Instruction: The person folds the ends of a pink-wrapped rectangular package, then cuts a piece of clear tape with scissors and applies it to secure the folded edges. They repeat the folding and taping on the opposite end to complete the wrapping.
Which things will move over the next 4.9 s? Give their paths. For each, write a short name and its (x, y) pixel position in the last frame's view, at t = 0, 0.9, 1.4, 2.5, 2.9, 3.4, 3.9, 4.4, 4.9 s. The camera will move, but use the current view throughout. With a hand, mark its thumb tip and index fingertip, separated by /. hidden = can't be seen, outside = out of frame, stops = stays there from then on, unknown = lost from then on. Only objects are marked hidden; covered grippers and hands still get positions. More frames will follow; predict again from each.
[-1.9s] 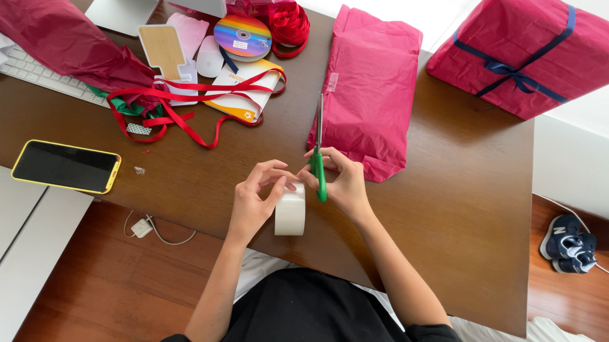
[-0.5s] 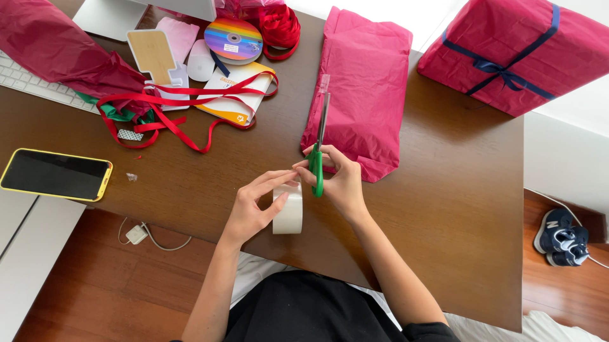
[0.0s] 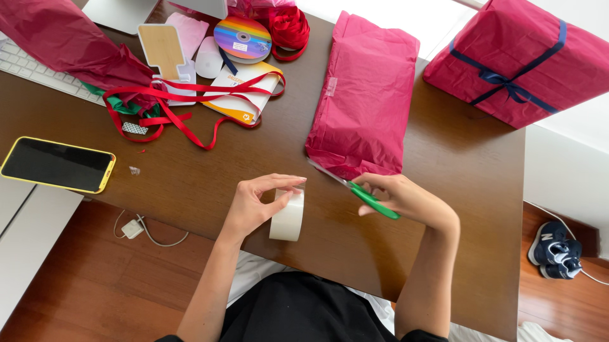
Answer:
green-handled scissors: (360, 192) (354, 207) (354, 207) (326, 181) (285, 174) (275, 176) (289, 181) stops
roll of clear tape: (286, 215) (295, 220) (295, 222) (234, 188) (176, 175) (174, 159) (197, 160) stops
piece of clear tape: hidden hidden hidden hidden hidden hidden (312, 131) (365, 127) (364, 128)
left hand: (290, 197)/(301, 181) (301, 208)/(315, 191) (303, 208)/(317, 192) (241, 180)/(241, 144) (212, 166)/(231, 127) (209, 154)/(230, 108) (300, 152)/(291, 92) (341, 140)/(369, 101) (336, 144)/(368, 113)
right hand: (357, 216)/(351, 187) (358, 235)/(349, 200) (358, 228)/(353, 200) (329, 189)/(334, 168) (294, 184)/(295, 166) (285, 187)/(283, 170) (329, 159)/(330, 142) (372, 136)/(372, 127) (370, 135)/(368, 131)

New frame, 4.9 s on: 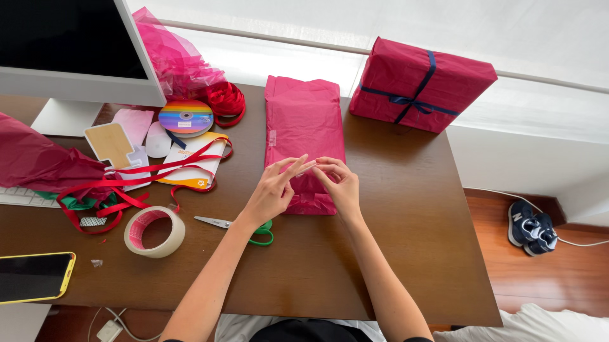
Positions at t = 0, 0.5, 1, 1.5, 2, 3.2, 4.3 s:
piece of clear tape: (307, 167) (303, 170) (301, 170) (299, 176) (299, 177) (353, 123) (331, 160)
left hand: (288, 186)/(304, 155) (284, 181)/(300, 152) (295, 179)/(292, 163) (291, 176)/(293, 171) (293, 180)/(291, 175) (307, 231)/(310, 224) (295, 198)/(299, 193)
right hand: (316, 172)/(314, 169) (311, 174)/(312, 172) (311, 174)/(311, 168) (306, 178)/(312, 163) (307, 181)/(308, 172) (322, 176)/(356, 133) (326, 204)/(335, 165)

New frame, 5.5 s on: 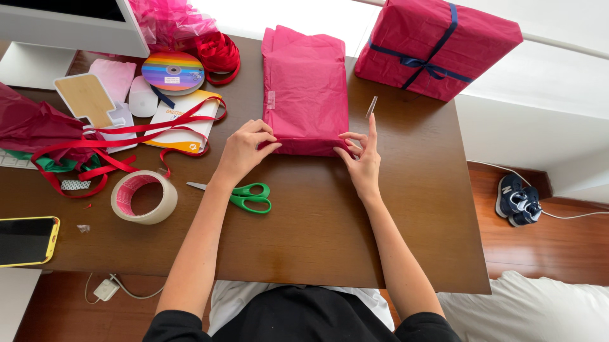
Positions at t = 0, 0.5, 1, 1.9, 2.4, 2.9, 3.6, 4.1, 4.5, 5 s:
piece of clear tape: (371, 106) (381, 105) (382, 107) (388, 104) (388, 106) (389, 107) (350, 84) (350, 87) stops
left hand: (278, 145)/(273, 140) (277, 135)/(271, 135) (301, 163)/(313, 151) (291, 154)/(311, 133) (290, 145)/(285, 130) (283, 134)/(277, 134) (281, 132)/(275, 132) (268, 150)/(263, 139) (265, 152)/(259, 146) (260, 132)/(256, 125)
right hand: (336, 148)/(374, 115) (344, 141)/(383, 113) (342, 142)/(384, 114) (347, 152)/(390, 112) (348, 152)/(388, 113) (347, 151)/(390, 114) (314, 138)/(351, 93) stops

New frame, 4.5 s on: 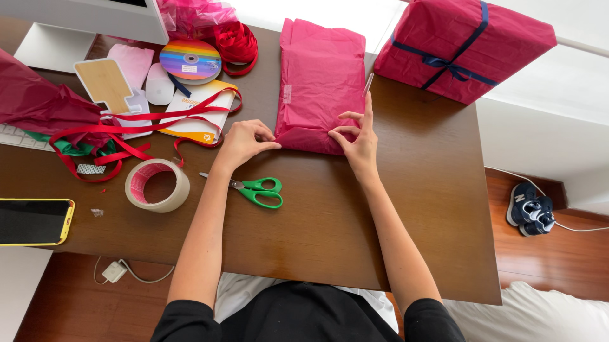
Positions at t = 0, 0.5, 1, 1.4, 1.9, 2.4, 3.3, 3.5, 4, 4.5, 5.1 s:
piece of clear tape: (368, 84) (366, 84) (365, 84) (366, 84) (365, 84) (395, 87) (398, 101) (398, 102) (395, 102) (395, 101) (358, 133)
flat pink-wrapped package: (322, 87) (321, 88) (322, 87) (323, 87) (322, 88) (322, 88) (324, 88) (323, 89) (324, 90) (324, 95) (324, 107)
left hand: (278, 146)/(272, 139) (274, 125)/(270, 118) (284, 134)/(280, 112) (279, 137)/(278, 121) (298, 137)/(296, 125) (313, 155)/(325, 127) (306, 151)/(331, 127) (302, 148)/(331, 127) (321, 147)/(328, 125) (311, 137)/(282, 98) (310, 156)/(288, 111)
right hand: (332, 132)/(370, 93) (332, 133)/(367, 94) (331, 133)/(367, 93) (332, 133)/(367, 94) (330, 132)/(367, 93) (352, 133)/(397, 95) (366, 153)/(399, 109) (367, 151)/(400, 109) (342, 134)/(395, 108) (342, 137)/(397, 108) (364, 141)/(366, 134)

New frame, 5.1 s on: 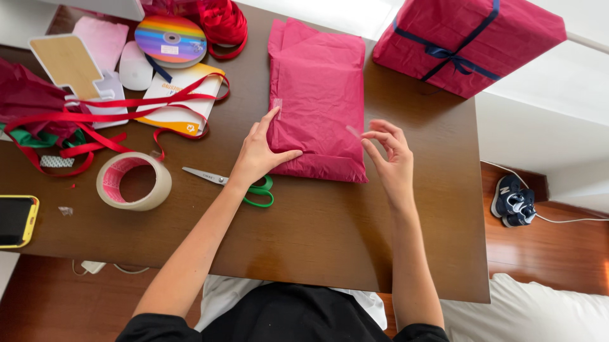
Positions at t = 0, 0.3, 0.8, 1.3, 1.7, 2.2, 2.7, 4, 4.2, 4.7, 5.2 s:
piece of clear tape: (354, 132) (313, 158) (312, 149) (313, 157) (312, 158) (311, 159) (310, 160) (308, 159) (307, 158) (313, 156) (313, 152)
left hand: (300, 155)/(276, 105) (300, 158)/(276, 108) (301, 159)/(276, 108) (299, 161)/(278, 109) (299, 160)/(278, 110) (299, 161)/(278, 111) (299, 161)/(278, 111) (297, 161)/(280, 108) (295, 160)/(287, 111) (287, 165)/(304, 163) (290, 164)/(308, 157)
right hand: (361, 141)/(362, 133) (327, 158)/(327, 152) (324, 160)/(323, 144) (323, 156)/(328, 152) (319, 158)/(326, 153) (319, 158)/(326, 152) (314, 159)/(327, 157) (307, 155)/(334, 117) (314, 155)/(337, 117) (322, 157)/(340, 121) (317, 154)/(331, 118)

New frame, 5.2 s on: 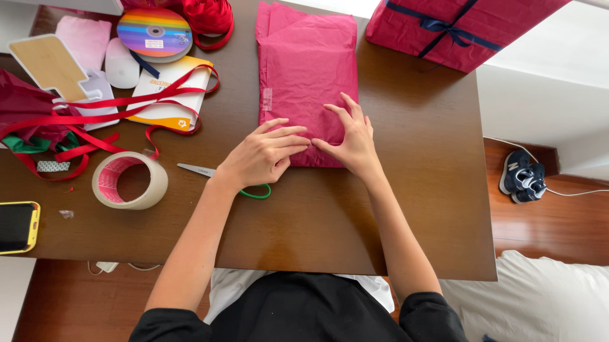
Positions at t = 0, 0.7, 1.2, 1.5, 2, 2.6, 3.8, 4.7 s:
right hand: (315, 144)/(328, 107) (323, 151)/(318, 145) (317, 153)/(312, 147) (315, 156)/(309, 147) (319, 152)/(314, 146) (326, 151)/(323, 146) (322, 144)/(326, 140) (320, 145)/(322, 141)

